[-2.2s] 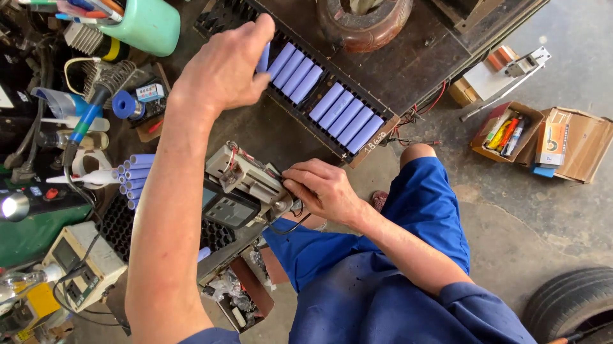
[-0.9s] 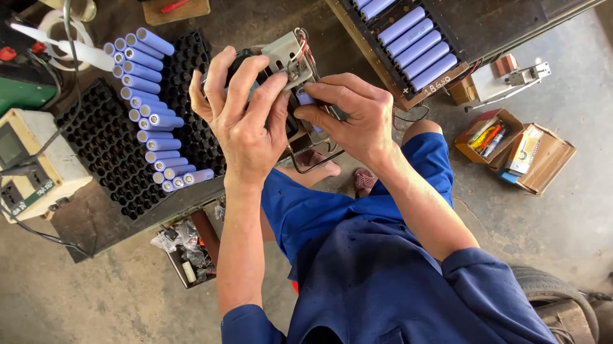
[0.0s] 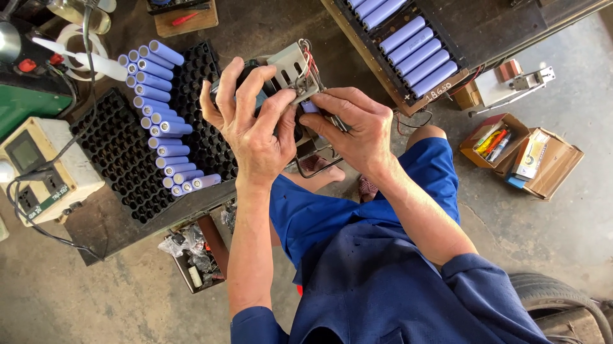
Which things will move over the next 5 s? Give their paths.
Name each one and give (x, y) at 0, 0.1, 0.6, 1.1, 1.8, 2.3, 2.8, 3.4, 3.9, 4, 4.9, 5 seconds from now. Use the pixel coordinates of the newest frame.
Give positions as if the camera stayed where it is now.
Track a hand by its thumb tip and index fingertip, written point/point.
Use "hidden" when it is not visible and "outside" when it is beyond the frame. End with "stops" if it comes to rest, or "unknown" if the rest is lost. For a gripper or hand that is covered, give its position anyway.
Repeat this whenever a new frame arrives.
purple cylindrical battery cell: (311, 109) (312, 110) (313, 110) (313, 109) (314, 110) (314, 110) (315, 113) (322, 109) (292, 193) (286, 202) (199, 173) (201, 174)
left hand: (296, 101)/(295, 96) (296, 100)/(295, 96) (228, 122)/(220, 76) (221, 125)/(217, 78) (225, 124)/(221, 77) (232, 121)/(225, 78) (295, 98)/(296, 98) (280, 92)/(286, 89) (307, 215)/(325, 214) (283, 215)/(301, 210) (191, 171)/(193, 171) (192, 172)/(197, 172)
right hand: (304, 119)/(313, 99) (304, 119)/(314, 98) (305, 125)/(319, 100) (305, 127)/(319, 100) (305, 128)/(318, 102) (304, 129)/(318, 101) (307, 123)/(311, 104) (314, 118)/(315, 108) (297, 213)/(281, 181) (292, 238)/(267, 187) (342, 125)/(346, 109) (345, 124)/(346, 108)

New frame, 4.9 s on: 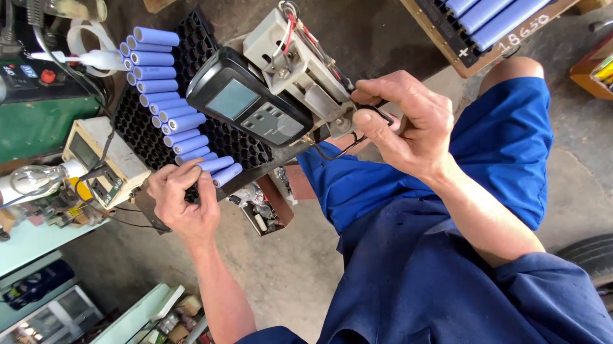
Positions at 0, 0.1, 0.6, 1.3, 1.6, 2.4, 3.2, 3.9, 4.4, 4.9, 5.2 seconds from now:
purple cylindrical battery cell: outside outside outside outside outside (351, 109) (308, 92) (309, 97) stops
left hand: (201, 170)/(203, 171) (202, 171)/(206, 172) (173, 168)/(174, 151) outside outside (355, 137)/(338, 148) (276, 96)/(271, 77) (274, 106)/(279, 91) (247, 119)/(216, 83) (195, 148)/(174, 95) (198, 147)/(178, 93)
right hand: (353, 111)/(360, 86) (357, 111)/(360, 84) (383, 90)/(373, 79) (381, 101)/(376, 72) (381, 100)/(376, 72) (365, 116)/(377, 68) (295, 111)/(298, 90) (298, 111)/(303, 94) (303, 124)/(309, 84) stops

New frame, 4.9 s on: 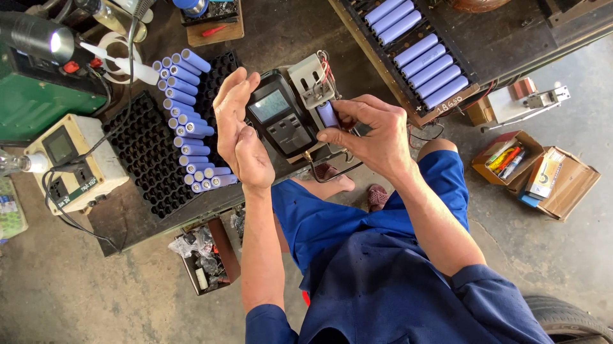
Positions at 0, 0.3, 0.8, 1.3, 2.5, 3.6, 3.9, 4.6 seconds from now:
purple cylindrical battery cell: (328, 115) (328, 115) (328, 115) (326, 115) (190, 159) (215, 159) (213, 163) (213, 163)
left hand: (248, 126)/(247, 84) (249, 125)/(251, 83) (265, 122)/(259, 87) (312, 105)/(312, 101) (195, 157)/(181, 155) (204, 161)/(207, 161) (178, 157)/(193, 147) (355, 21)/outside
right hand: (320, 133)/(334, 106) (319, 133)/(333, 106) (319, 132)/(333, 103) (322, 126)/(330, 105) (337, 138)/(345, 121) (353, 115)/(353, 101) (356, 116)/(352, 102) (370, 112)/(363, 100)

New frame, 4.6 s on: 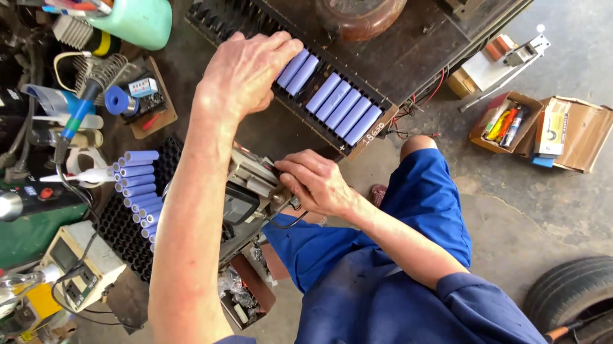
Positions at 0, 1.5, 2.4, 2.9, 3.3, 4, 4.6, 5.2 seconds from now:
purple cylindrical battery cell: (288, 65) (229, 198) (232, 201) (233, 201) (234, 199) (234, 200) (234, 204) (224, 255)
left hand: (259, 83)/(297, 43) (217, 193)/(215, 182) (214, 197)/(222, 188) (211, 201)/(202, 187) (167, 226)/(151, 195) (164, 229)/(149, 196) (221, 190)/(231, 199) (258, 245)/(233, 226)
right hand: (283, 177)/(278, 164) (238, 203)/(238, 181) (244, 200)/(243, 185) (246, 202)/(248, 182) (246, 201)/(249, 181) (246, 201)/(250, 180) (252, 199)/(246, 187) (244, 234)/(244, 220)

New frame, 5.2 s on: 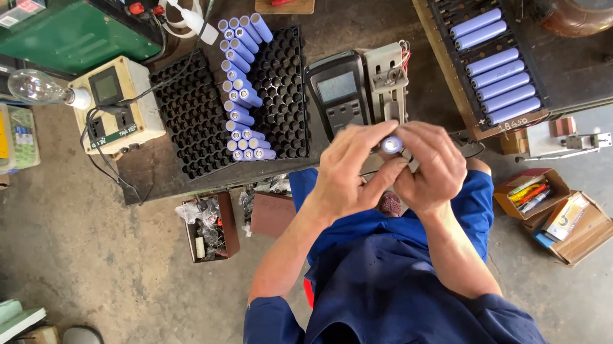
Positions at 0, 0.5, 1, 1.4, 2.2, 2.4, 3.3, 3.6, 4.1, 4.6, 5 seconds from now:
purple cylindrical battery cell: (391, 146) (241, 118) (247, 115) hidden hidden hidden (245, 124) stops
purple cylindrical battery cell: (476, 23) hidden hidden hidden (491, 29) (478, 44) (411, 119) (400, 97) (396, 98) (396, 101) (395, 103)
left hand: (402, 159)/(395, 126) (239, 127)/(243, 105) (238, 127)/(259, 116) (241, 125)/(253, 116) (473, 32)/(508, 22) outside/(520, 1) (404, 141)/(399, 145) (371, 94)/(372, 79) (383, 87)/(380, 79) (383, 90)/(380, 86) (374, 95)/(373, 76)
right hand: (387, 143)/(395, 130) (393, 138)/(409, 121) (419, 117)/(426, 106) (445, 113)/(431, 104) (435, 117)/(417, 111) (433, 116)/(423, 108) (395, 118)/(418, 98) (375, 111)/(403, 89) (378, 110)/(398, 91) (379, 108)/(397, 94) (380, 116)/(400, 95)

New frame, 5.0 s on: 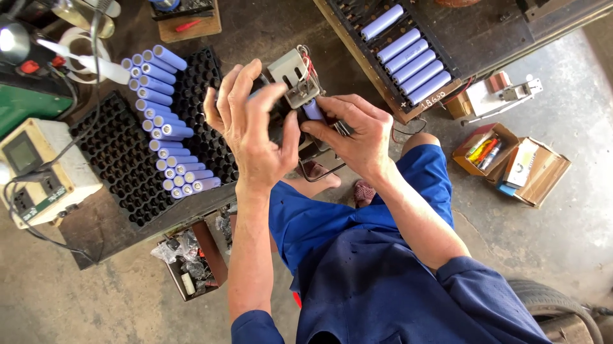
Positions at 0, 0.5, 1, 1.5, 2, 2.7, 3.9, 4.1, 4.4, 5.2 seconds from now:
purple cylindrical battery cell: (313, 111) (318, 116) (318, 116) (317, 117) (318, 121) (333, 135) (150, 61) (156, 60) (161, 77) (165, 72)
left hand: (291, 108)/(284, 89) (226, 126)/(236, 79) (226, 125)/(240, 78) (282, 106)/(276, 84) (302, 98)/(304, 112) (323, 160)/(337, 140) (141, 66)/(143, 61) (153, 67)/(140, 78) (157, 75)/(149, 65) (153, 70)/(164, 68)
right hand: (305, 125)/(317, 100) (310, 134)/(325, 103) (309, 135)/(324, 104) (307, 132)/(322, 104) (317, 126)/(319, 108) (326, 141)/(336, 130) (345, 91)/(343, 91) stops

